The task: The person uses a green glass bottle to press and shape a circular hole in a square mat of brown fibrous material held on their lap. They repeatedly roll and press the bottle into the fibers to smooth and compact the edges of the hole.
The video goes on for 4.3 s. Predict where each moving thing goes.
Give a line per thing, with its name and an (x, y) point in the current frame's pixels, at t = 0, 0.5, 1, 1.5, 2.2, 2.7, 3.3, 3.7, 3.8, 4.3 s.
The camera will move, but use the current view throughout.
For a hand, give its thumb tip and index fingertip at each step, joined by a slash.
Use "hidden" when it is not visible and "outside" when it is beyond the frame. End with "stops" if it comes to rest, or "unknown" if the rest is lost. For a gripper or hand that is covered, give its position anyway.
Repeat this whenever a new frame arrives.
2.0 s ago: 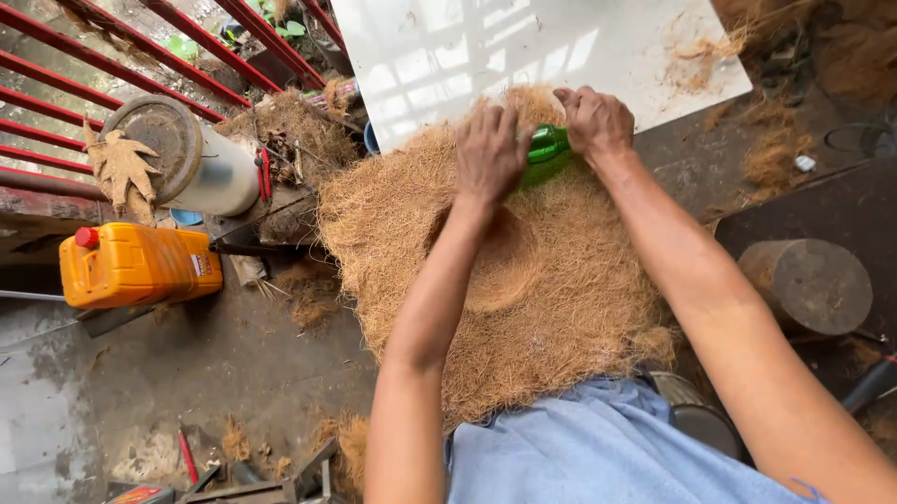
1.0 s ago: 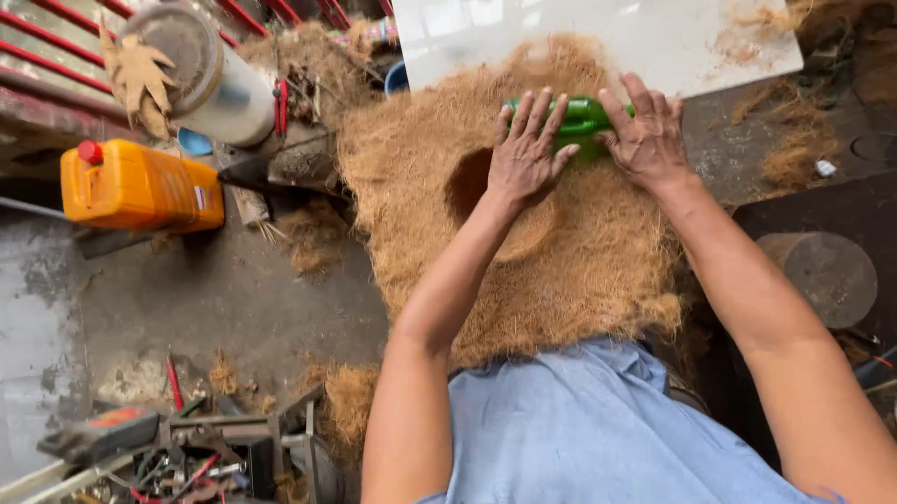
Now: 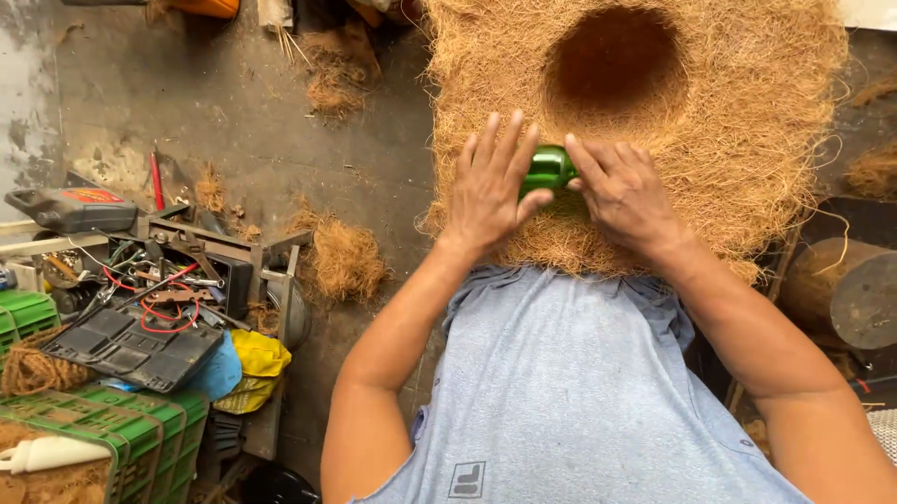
green glass bottle: (545, 167) (523, 231) (609, 197) (800, 105) (796, 97) (850, 47) outside (705, 159) (673, 193) (730, 164)
square brown fiber mat with round hollow: (617, 77) (617, 77) (615, 87) (611, 99) (586, 90) (601, 93) (624, 102) (628, 107) (618, 108) (635, 92)
left hand: (548, 201)/(535, 132) (525, 314)/(527, 262) (472, 149)/(420, 116) (476, 150)/(463, 129) (478, 209)/(456, 191) (546, 233)/(542, 212) (565, 297)/(579, 284) (590, 226)/(592, 167) (615, 241)/(627, 179) (631, 196)/(633, 132)
right hand: (573, 187)/(567, 140) (585, 245)/(555, 221) (638, 252)/(643, 224) (730, 180)/(751, 165) (746, 184)/(763, 170) (792, 130)/(818, 120) (851, 69)/(871, 56) (729, 216)/(763, 181) (703, 239)/(737, 205) (659, 167)/(713, 118)

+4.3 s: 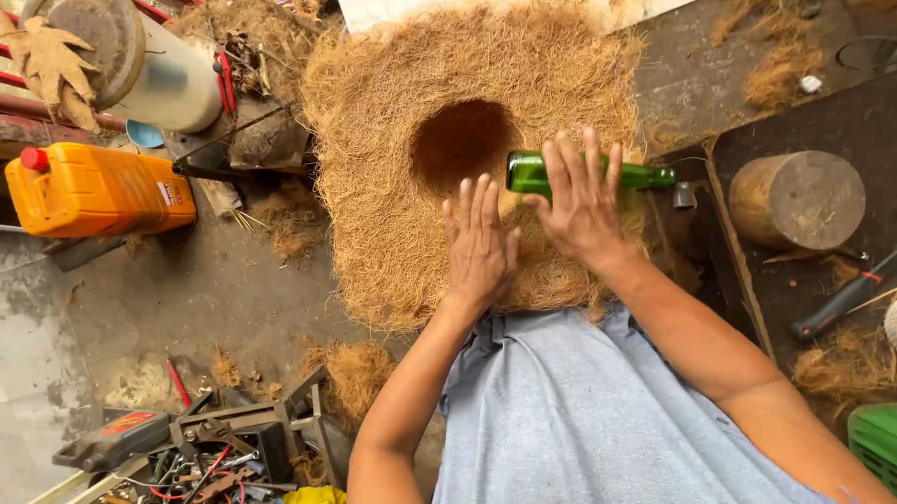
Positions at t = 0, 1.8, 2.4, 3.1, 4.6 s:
green glass bottle: (577, 174) hidden (480, 80) (465, 34) (401, 119)
square brown fiber mat with round hollow: (471, 160) (467, 162) (463, 158) (462, 160) (455, 168)
left hand: (523, 230)/(493, 184) (530, 251)/(497, 204) (528, 246)/(496, 201) (531, 248)/(498, 202) (523, 249)/(500, 204)

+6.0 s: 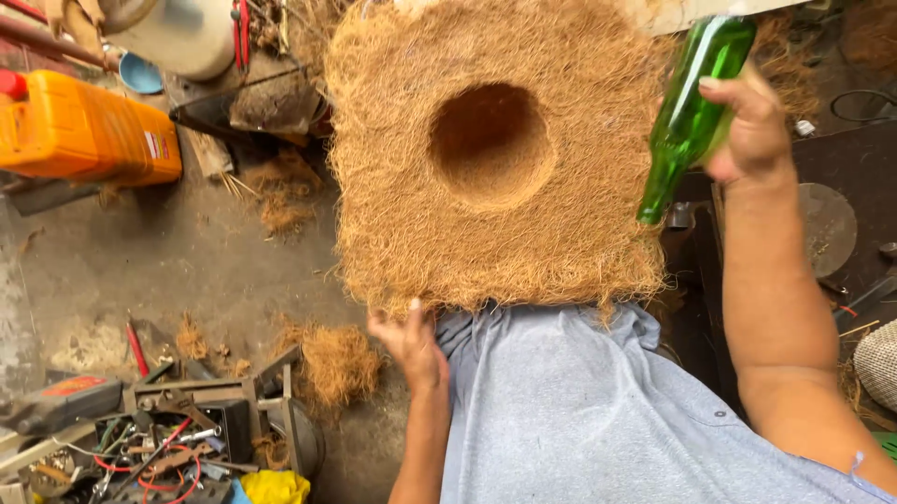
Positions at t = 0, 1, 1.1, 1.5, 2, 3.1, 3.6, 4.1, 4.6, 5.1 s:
green glass bottle: (698, 105) outside outside outside outside outside outside hidden hidden hidden
square brown fiber mat with round hollow: (492, 150) (492, 143) (492, 142) (491, 144) (482, 154) (459, 163) (416, 157) (434, 151) stops
left hand: (418, 299)/(381, 303) (560, 234)/(528, 182) (560, 235)/(529, 184) (557, 234)/(527, 186) (535, 254)/(514, 198) (400, 261)/(378, 268) (296, 189)/(262, 167) (279, 162)/(205, 155) (540, 213)/(525, 168) (542, 216)/(531, 171)
right hand: (702, 80)/(695, 52) outside outside outside (616, 28)/(616, 22) (584, 73)/(586, 38) (576, 186)/(576, 145) (612, 206)/(621, 190) (620, 195)/(623, 201) (612, 221)/(614, 210)

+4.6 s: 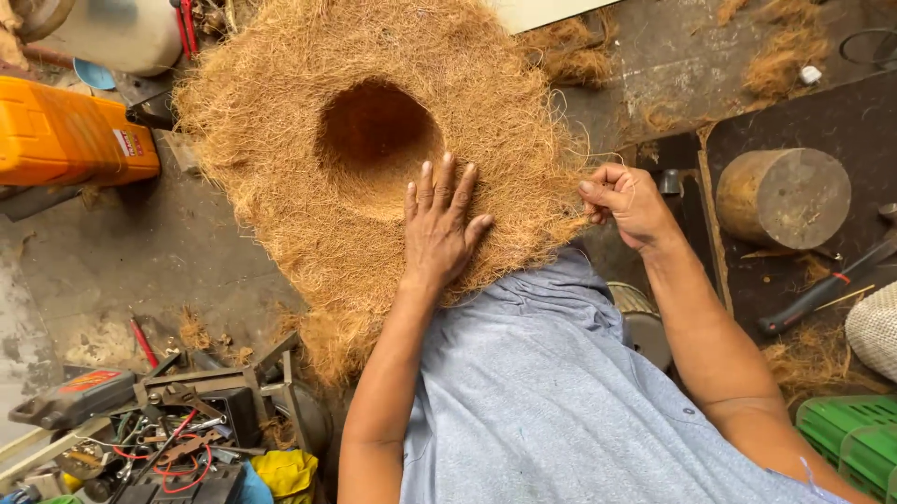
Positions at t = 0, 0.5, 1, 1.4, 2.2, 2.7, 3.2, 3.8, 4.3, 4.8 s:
square brown fiber mat with round hollow: (381, 151) (382, 151) (383, 152) (385, 151) (381, 151) (386, 150) (386, 151) (395, 147) stops
left hand: (491, 214)/(474, 166) (494, 217)/(480, 169) (544, 234)/(548, 189) (551, 235)/(550, 187) (567, 229)/(565, 226) (566, 245)/(559, 207) (524, 272)/(515, 216) (538, 290)/(534, 232) (460, 255)/(423, 210) (432, 255)/(397, 203)
right hand: (581, 185)/(585, 191) (574, 213)/(577, 200) (570, 171)/(568, 177) (583, 188)/(574, 185) (585, 215)/(597, 196) (615, 188)/(614, 175) (556, 190)/(577, 156) (570, 171)/(588, 134) (473, 231)/(463, 177) (480, 233)/(467, 175)

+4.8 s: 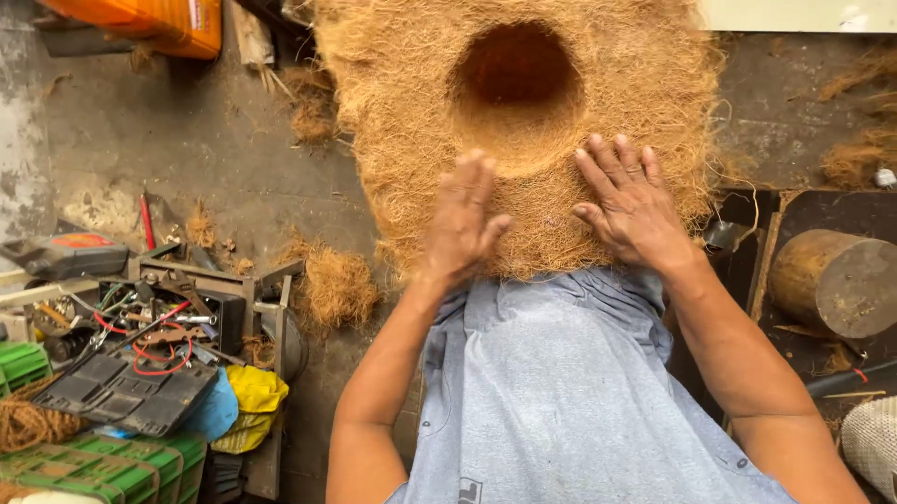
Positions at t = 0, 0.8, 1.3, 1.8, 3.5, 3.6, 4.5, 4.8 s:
green glass bottle: hidden hidden hidden hidden outside outside (502, 191) (508, 193)
square brown fiber mat with round hollow: (517, 101) (515, 100) (514, 102) (513, 101) (522, 102) (527, 101) (528, 104) (550, 102)
left hand: (516, 222)/(497, 159) (441, 191)/(395, 149) (390, 177)/(373, 162) (398, 182)/(378, 161) (380, 182)/(347, 161) (361, 184)/(323, 167) (417, 205)/(382, 182) (400, 197)/(360, 178)
right hand: (572, 216)/(577, 154) (634, 160)/(645, 103) (683, 124)/(689, 112) (670, 136)/(703, 109) unknown

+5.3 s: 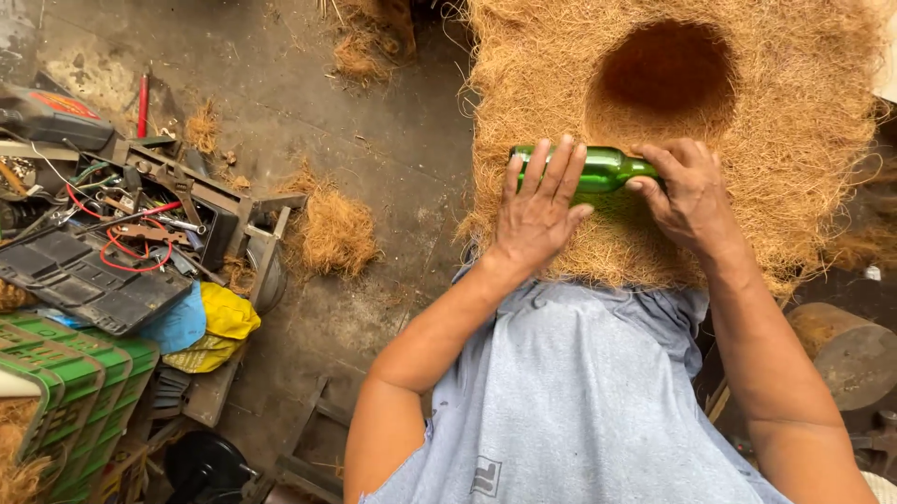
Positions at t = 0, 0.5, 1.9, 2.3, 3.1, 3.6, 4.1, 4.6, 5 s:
green glass bottle: (582, 169) (597, 120) (583, 170) (590, 132) (587, 119) (586, 155) (579, 168) (590, 216) (591, 199)
left hand: (594, 209)/(581, 152) (607, 105)/(586, 41) (507, 151)/(460, 111) (584, 156)/(564, 88) (590, 119)/(562, 55) (586, 201)/(572, 123) (576, 118)/(577, 86) (596, 248)/(588, 181) (603, 207)/(587, 137)
right hand: (632, 184)/(636, 148) (640, 121)/(642, 110) (628, 189)/(628, 140) (632, 146)/(635, 115) (627, 111)/(629, 105) (614, 174)/(621, 128) (631, 191)/(618, 139) (632, 235)/(619, 190) (634, 211)/(629, 176)

